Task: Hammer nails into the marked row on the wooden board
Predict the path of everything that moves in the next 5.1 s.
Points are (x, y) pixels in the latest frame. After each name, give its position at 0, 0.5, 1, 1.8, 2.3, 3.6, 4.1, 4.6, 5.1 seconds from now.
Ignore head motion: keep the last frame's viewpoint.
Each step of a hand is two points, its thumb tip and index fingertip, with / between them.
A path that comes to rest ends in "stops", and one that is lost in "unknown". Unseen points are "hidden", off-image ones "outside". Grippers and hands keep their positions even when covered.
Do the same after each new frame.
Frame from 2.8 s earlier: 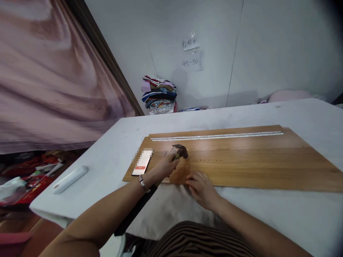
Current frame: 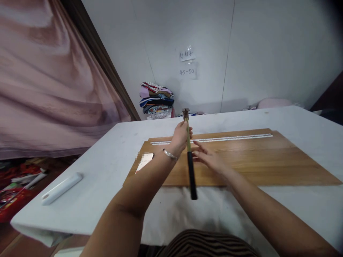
claw hammer with yellow and black handle: (189, 146) (204, 155) (204, 173) stops
left hand: (186, 122)/(190, 124) (186, 141)/(191, 147) (175, 171)/(177, 173) (175, 169)/(178, 169) (176, 168)/(177, 172) (176, 168)/(177, 172) (177, 167)/(178, 171) (175, 169)/(174, 176) (173, 169)/(176, 169)
right hand: (194, 153)/(191, 143) (199, 159)/(196, 147) (197, 177)/(196, 166) stops

